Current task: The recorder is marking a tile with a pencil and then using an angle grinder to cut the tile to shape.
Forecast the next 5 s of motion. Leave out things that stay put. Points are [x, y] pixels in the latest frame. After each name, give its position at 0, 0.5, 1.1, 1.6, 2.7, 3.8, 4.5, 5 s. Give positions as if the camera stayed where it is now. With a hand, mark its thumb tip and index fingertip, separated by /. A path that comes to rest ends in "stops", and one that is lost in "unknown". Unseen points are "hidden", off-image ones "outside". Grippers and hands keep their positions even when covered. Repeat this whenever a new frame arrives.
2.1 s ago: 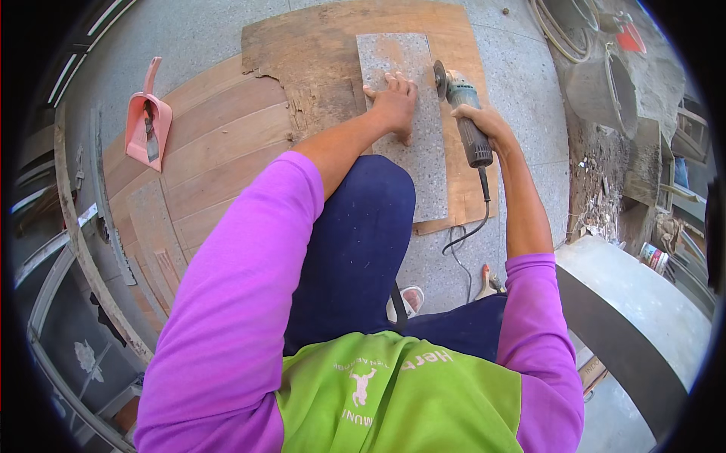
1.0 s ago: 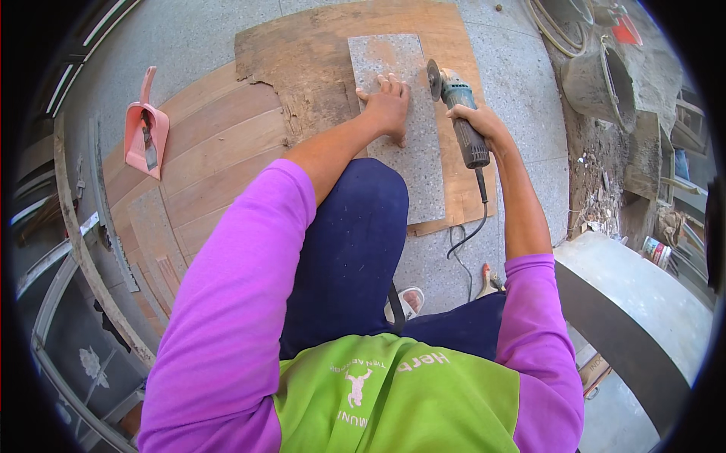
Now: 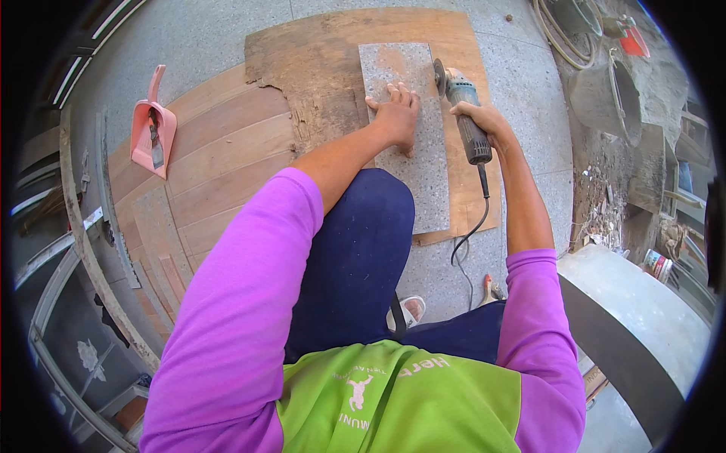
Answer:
teal and black corded angle grinder: [467, 111] [467, 105] [467, 98] [466, 93] [474, 133] [470, 111] [467, 103] [466, 98]
right hand: [453, 109]/[459, 115] [451, 100]/[458, 109] [451, 94]/[457, 102] [452, 90]/[457, 97] [462, 132]/[467, 140] [456, 108]/[462, 114] [453, 99]/[458, 107] [452, 95]/[457, 103]

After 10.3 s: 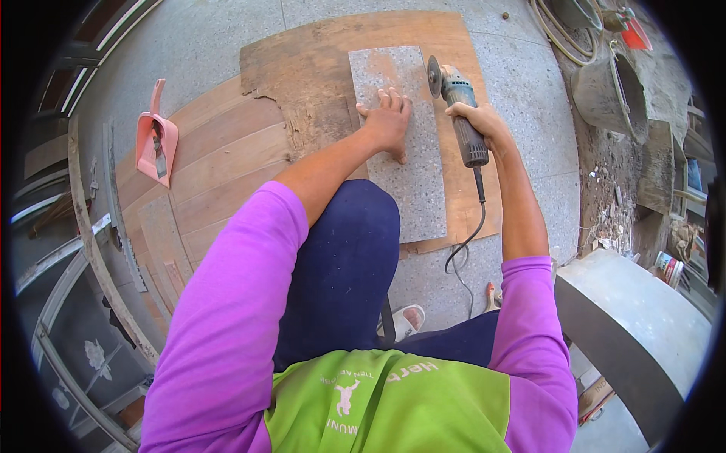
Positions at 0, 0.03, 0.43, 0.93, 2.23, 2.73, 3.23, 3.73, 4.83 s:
teal and black corded angle grinder: [464, 112] [464, 112] [468, 130] [467, 127] [464, 118] [463, 113] [463, 113] [460, 108] [458, 99]
right hand: [449, 107]/[456, 117] [450, 108]/[457, 119] [455, 128]/[462, 132] [452, 125]/[459, 129] [450, 117]/[459, 123] [449, 111]/[458, 120] [449, 110]/[457, 118] [447, 108]/[456, 115] [445, 97]/[452, 104]

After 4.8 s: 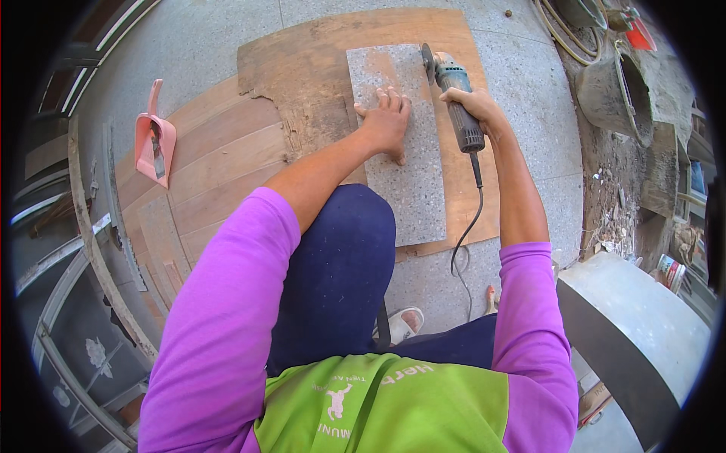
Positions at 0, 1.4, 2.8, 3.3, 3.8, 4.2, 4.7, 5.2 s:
teal and black corded angle grinder: [458, 99] [471, 162] [458, 113] [458, 106] [456, 101] [456, 97] [454, 92] [465, 126]
right hand: [445, 96]/[452, 103] [458, 160]/[466, 165] [445, 111]/[453, 118] [444, 104]/[453, 111] [443, 99]/[451, 106] [443, 95]/[450, 102] [440, 89]/[448, 97] [452, 123]/[460, 128]

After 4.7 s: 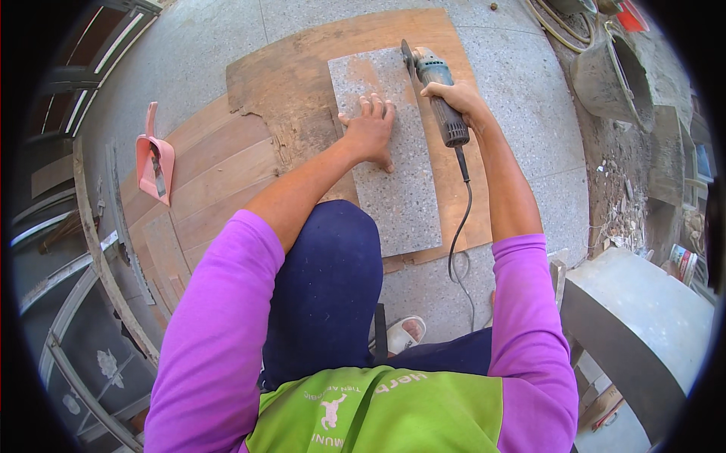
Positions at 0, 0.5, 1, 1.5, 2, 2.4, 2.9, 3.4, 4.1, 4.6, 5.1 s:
teal and black corded angle grinder: [440, 93] [453, 127] [454, 140] [449, 129] [447, 112] [442, 102] [440, 94] [438, 89] [458, 140] [451, 138] [447, 117]
right hand: [425, 91]/[435, 99] [439, 125]/[449, 130] [439, 138]/[448, 144] [435, 126]/[443, 130] [432, 110]/[442, 116] [429, 101]/[439, 107] [424, 94]/[434, 101] [423, 87]/[432, 94] [445, 140]/[454, 145] [437, 139]/[447, 144] [433, 118]/[444, 122]

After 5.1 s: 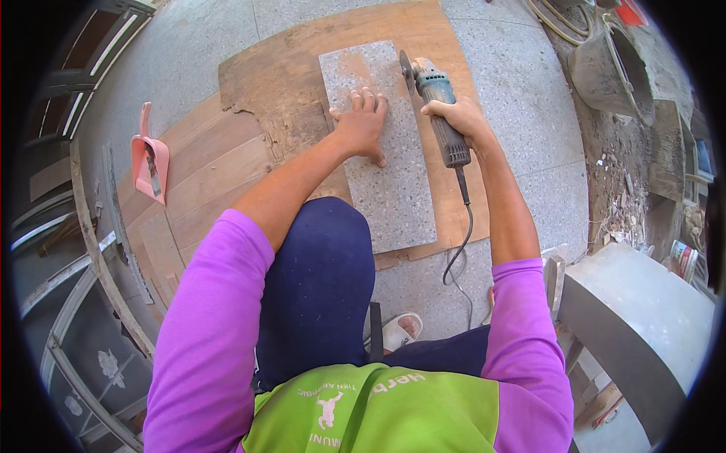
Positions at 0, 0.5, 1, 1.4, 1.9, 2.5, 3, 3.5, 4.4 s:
teal and black corded angle grinder: [441, 110] [444, 114] [439, 99] [436, 92] [443, 73] [511, 170] [526, 228] [525, 251] [528, 237]
right hand: [427, 110]/[439, 115] [429, 114]/[440, 117] [425, 99]/[436, 105] [420, 92]/[431, 98] [425, 70]/[433, 77] [499, 169]/[504, 171] [521, 222]/[526, 216] [525, 250]/[521, 239] [517, 233]/[516, 235]

